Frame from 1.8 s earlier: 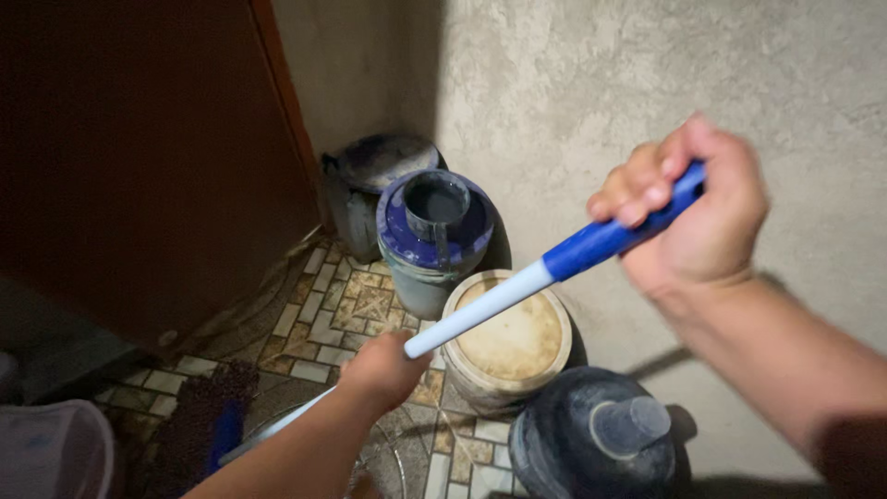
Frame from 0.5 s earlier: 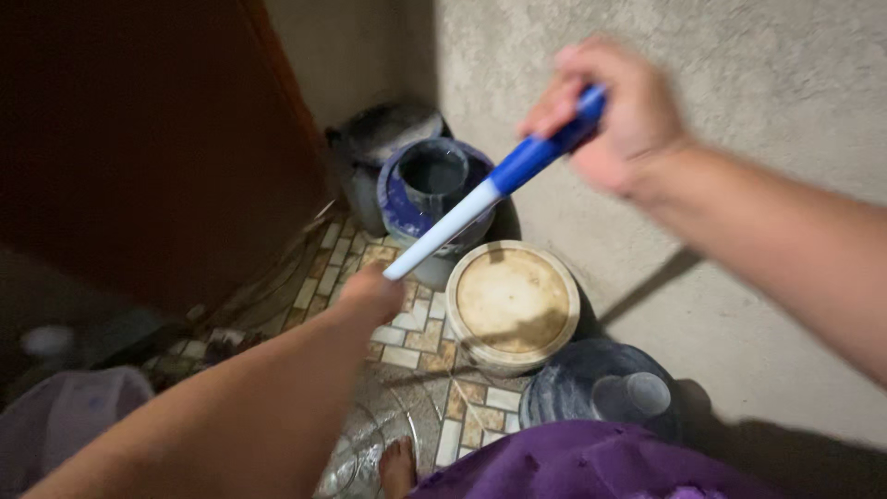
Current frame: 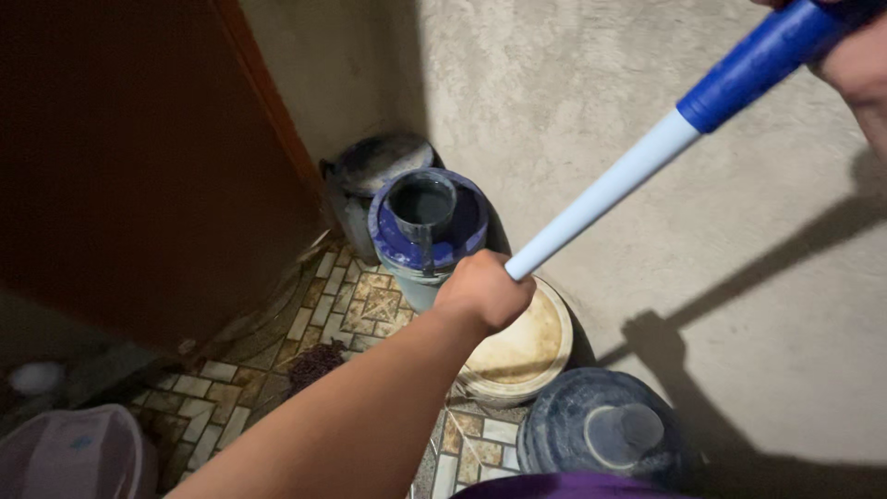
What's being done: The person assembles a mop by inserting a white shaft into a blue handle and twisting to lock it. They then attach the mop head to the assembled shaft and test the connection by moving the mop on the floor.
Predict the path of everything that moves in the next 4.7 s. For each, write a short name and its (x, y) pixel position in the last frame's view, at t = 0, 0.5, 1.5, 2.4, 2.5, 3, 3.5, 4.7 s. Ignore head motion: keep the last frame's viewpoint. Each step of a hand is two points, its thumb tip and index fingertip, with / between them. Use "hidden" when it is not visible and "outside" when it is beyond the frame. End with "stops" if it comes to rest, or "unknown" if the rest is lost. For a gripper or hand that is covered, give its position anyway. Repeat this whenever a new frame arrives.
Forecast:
mop with white shaft and blue grip: (532, 256) (378, 291) (541, 324) (426, 330) (469, 309) (566, 286) (415, 317) (412, 337)
left hand: (526, 279)/(517, 274) (397, 313)/(396, 312) (540, 344)/(522, 344) (429, 344)/(424, 341) (465, 327)/(458, 325) (557, 315)/(548, 311) (422, 339)/(421, 333) (414, 356)/(411, 351)
right hand: outside/(830, 28) (620, 39)/(620, 116) unknown

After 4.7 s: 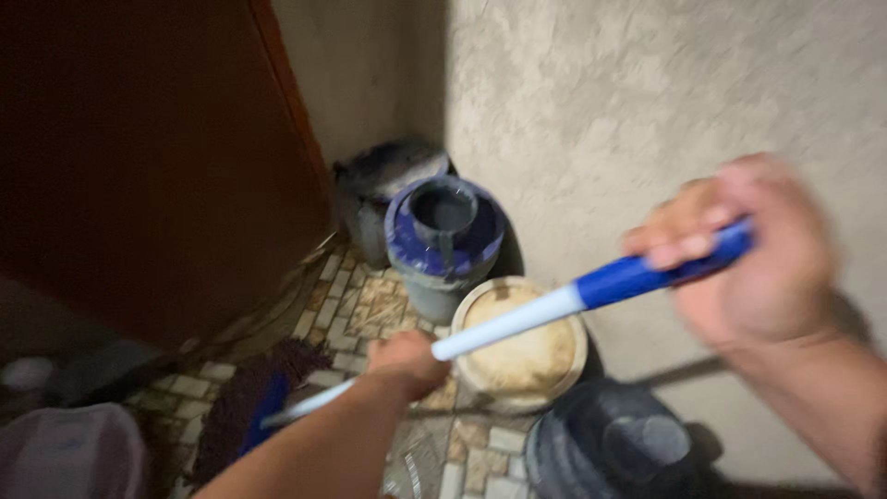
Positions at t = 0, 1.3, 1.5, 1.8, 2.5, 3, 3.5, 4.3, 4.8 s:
mop with white shaft and blue grip: (456, 345) (430, 351) (366, 388) (428, 348) (510, 336) (422, 375) (637, 331) (440, 350) (472, 356)
left hand: (445, 362)/(440, 357) (424, 368)/(421, 362) (375, 397)/(367, 386) (429, 359)/(416, 356) (500, 354)/(492, 350) (414, 384)/(414, 382) (619, 352)/(604, 351) (434, 363)/(429, 362) (460, 368)/(452, 365)
right hand: (744, 173)/(734, 219) (709, 118)/(698, 187) (546, 253)/(553, 295) (658, 160)/(665, 208) (842, 53)/(851, 110) (642, 189)/(649, 230) outside (726, 219)/(718, 261) (783, 208)/(782, 269)

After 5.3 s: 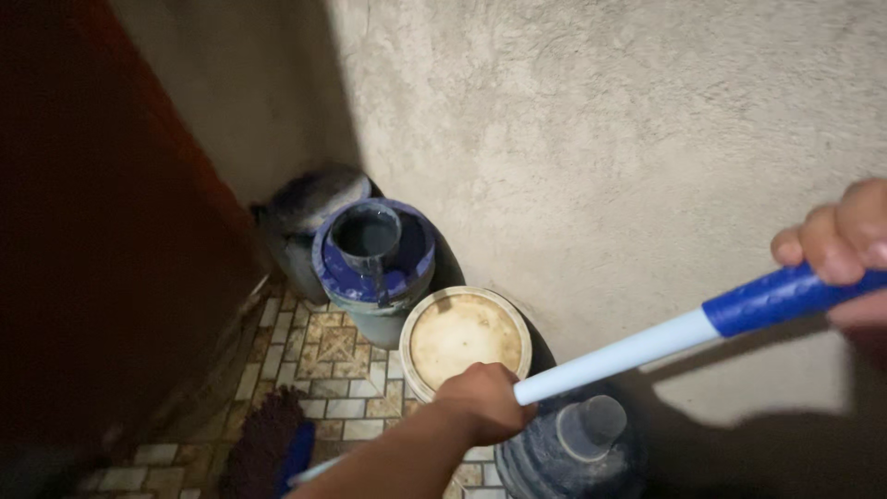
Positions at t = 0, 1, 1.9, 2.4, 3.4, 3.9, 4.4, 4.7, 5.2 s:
mop with white shaft and blue grip: (539, 387) (488, 366) (370, 407) (536, 367) (327, 373) (480, 322) (444, 350) (330, 398) (412, 343)
left hand: (533, 413)/(519, 405) (493, 379)/(473, 381) (373, 423)/(354, 412) (538, 385)/(514, 382) (346, 384)/(331, 379) (480, 339)/(465, 340) (446, 367)/(440, 361) (349, 408)/(340, 405) (425, 357)/(407, 356)
right hand: outside (790, 184)/(788, 236) (539, 302)/(544, 336) (883, 183)/(880, 230) (474, 265)/(477, 298) (690, 101)/(700, 150) (684, 107)/(688, 167) (504, 223)/(510, 258) (611, 120)/(620, 166)

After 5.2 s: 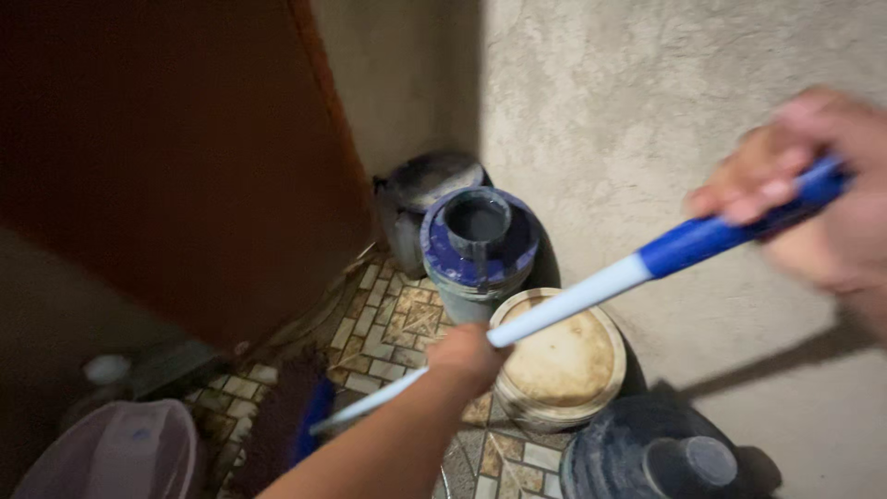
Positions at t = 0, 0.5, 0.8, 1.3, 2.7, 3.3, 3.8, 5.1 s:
mop with white shaft and blue grip: (510, 331) (594, 343) (487, 352) (461, 343) (480, 343) (616, 299) (591, 329) (366, 374)
left hand: (514, 349)/(495, 344) (592, 360)/(574, 360) (492, 371)/(482, 371) (461, 364)/(439, 357) (466, 350)/(444, 344) (578, 308)/(569, 308) (567, 337)/(540, 324) (399, 367)/(390, 346)

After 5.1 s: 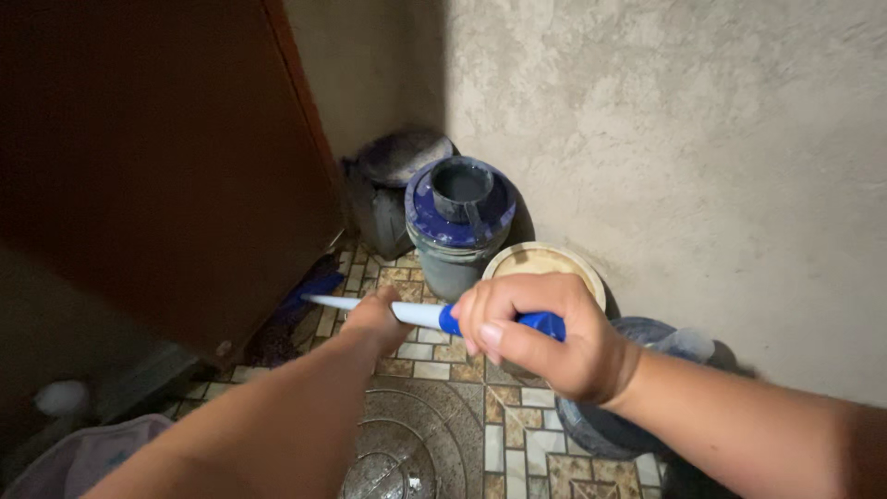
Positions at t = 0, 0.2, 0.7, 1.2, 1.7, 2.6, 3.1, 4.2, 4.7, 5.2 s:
mop with white shaft and blue grip: (412, 313) (444, 316) (593, 363) (472, 316) (485, 311) (551, 355) (450, 295) (457, 336) (454, 327) (608, 379)
left hand: (417, 321)/(403, 306) (446, 322)/(429, 307) (547, 361)/(541, 341) (458, 331)/(451, 306) (477, 313)/(465, 302) (537, 362)/(522, 349) (454, 305)/(435, 290) (448, 338)/(442, 335) (451, 324)/(440, 320) (591, 343)/(567, 364)
right hand: (489, 330)/(509, 354) (573, 316)/(589, 358) outside (585, 346)/(596, 371) (586, 316)/(605, 351) (737, 404)/(739, 440) (525, 285)/(539, 320) (566, 366)/(578, 395) (552, 340)/(570, 371) outside

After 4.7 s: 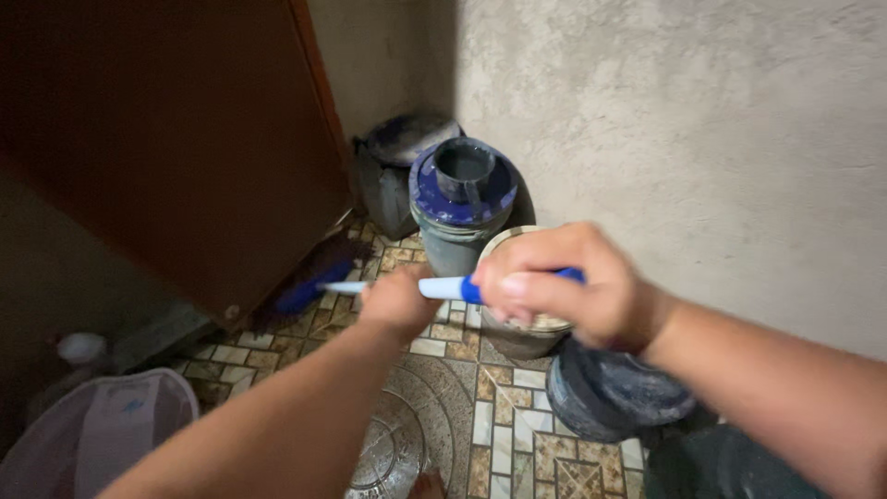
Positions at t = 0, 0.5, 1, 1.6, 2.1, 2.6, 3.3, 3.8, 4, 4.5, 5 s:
mop with white shaft and blue grip: (439, 288) (572, 337) (465, 288) (501, 288) (560, 318) (449, 263) (538, 275) (493, 289) (446, 284) (479, 272) (525, 314)
left hand: (442, 294)/(433, 290) (570, 314)/(547, 333) (477, 287)/(466, 294) (498, 296)/(491, 295) (547, 311)/(533, 319) (452, 282)/(444, 275) (524, 282)/(506, 282) (479, 297)/(480, 294) (442, 287)/(436, 286) (484, 284)/(467, 279) (508, 312)/(504, 313)
right hand: (514, 287)/(530, 318) (854, 333)/outside (562, 292)/(572, 327) (624, 281)/(622, 321) (811, 319)/(821, 379) (514, 250)/(522, 283) (702, 232)/(709, 283) (617, 279)/(620, 320) (509, 284)/(517, 315) (579, 241)/(573, 281) (710, 308)/(714, 360)

